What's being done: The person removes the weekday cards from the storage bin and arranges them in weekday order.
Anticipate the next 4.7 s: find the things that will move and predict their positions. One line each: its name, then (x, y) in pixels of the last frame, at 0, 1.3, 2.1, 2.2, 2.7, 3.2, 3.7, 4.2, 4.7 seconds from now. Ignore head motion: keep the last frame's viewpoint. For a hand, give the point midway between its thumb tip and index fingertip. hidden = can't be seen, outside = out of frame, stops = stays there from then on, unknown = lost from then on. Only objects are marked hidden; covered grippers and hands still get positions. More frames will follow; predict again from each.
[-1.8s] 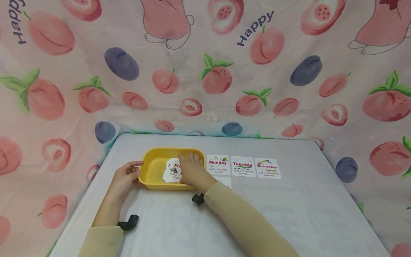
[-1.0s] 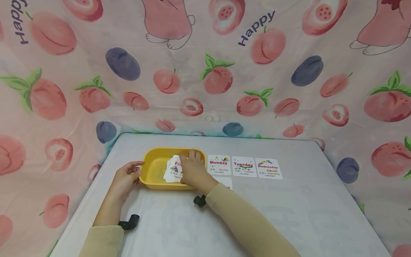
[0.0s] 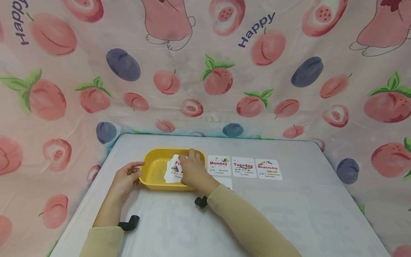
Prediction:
white Friday card: (180, 168) (180, 167) (180, 167) (180, 167) (182, 164) (195, 163) (208, 164) (225, 169) (241, 176)
right hand: (182, 169) (183, 165) (185, 162) (185, 162) (188, 159) (201, 159) (215, 161) (232, 165) (247, 172)

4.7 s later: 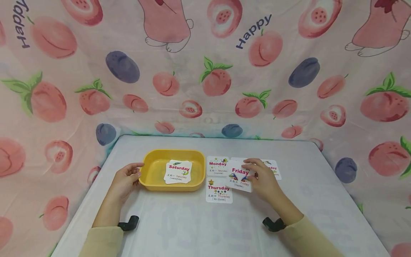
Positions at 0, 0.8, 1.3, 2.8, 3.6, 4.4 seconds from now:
white Friday card: (240, 176) (247, 189) stops
right hand: (246, 172) (252, 182) (251, 186) (250, 187) (249, 182) (240, 177)

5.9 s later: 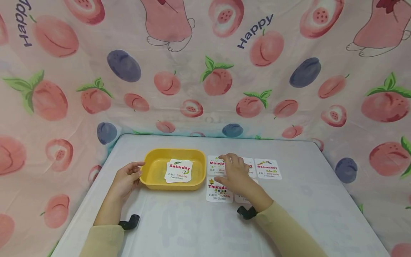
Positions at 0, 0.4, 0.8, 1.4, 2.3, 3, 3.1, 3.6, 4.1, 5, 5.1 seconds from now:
right hand: (218, 167) (212, 165) (205, 163) (195, 162) (179, 164) (177, 164) (177, 164) (179, 167) stops

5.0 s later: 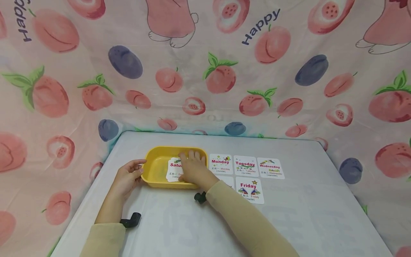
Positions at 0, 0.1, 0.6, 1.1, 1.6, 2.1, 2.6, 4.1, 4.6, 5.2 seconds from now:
white Saturday card: (180, 168) (180, 168) (180, 168) (180, 167) (180, 168) (180, 170) (179, 170) (190, 161) (198, 161) (212, 162)
right hand: (180, 167) (180, 167) (179, 168) (179, 169) (181, 167) (184, 168) (183, 165) (195, 155) (204, 155) (218, 157)

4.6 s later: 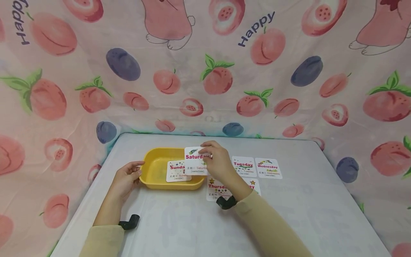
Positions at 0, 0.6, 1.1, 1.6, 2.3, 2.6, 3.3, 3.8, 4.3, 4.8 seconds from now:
white Saturday card: (196, 161) (210, 162) (220, 165) (232, 171) (251, 180) (256, 182) (270, 187) (277, 190) stops
right hand: (202, 156) (216, 157) (227, 160) (238, 166) (257, 174) (262, 175) (275, 181) (280, 183) (280, 185) (278, 186)

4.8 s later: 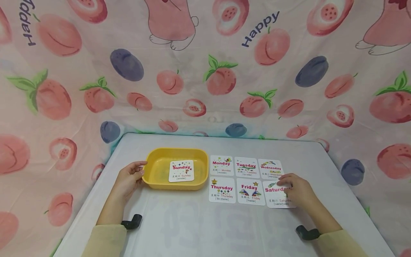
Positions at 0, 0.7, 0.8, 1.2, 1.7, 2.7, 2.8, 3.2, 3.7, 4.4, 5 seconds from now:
right hand: (282, 188) (283, 187) (283, 188) (282, 187) (282, 187) (272, 178) (270, 176) (255, 168) (244, 159) (228, 156) (213, 153)

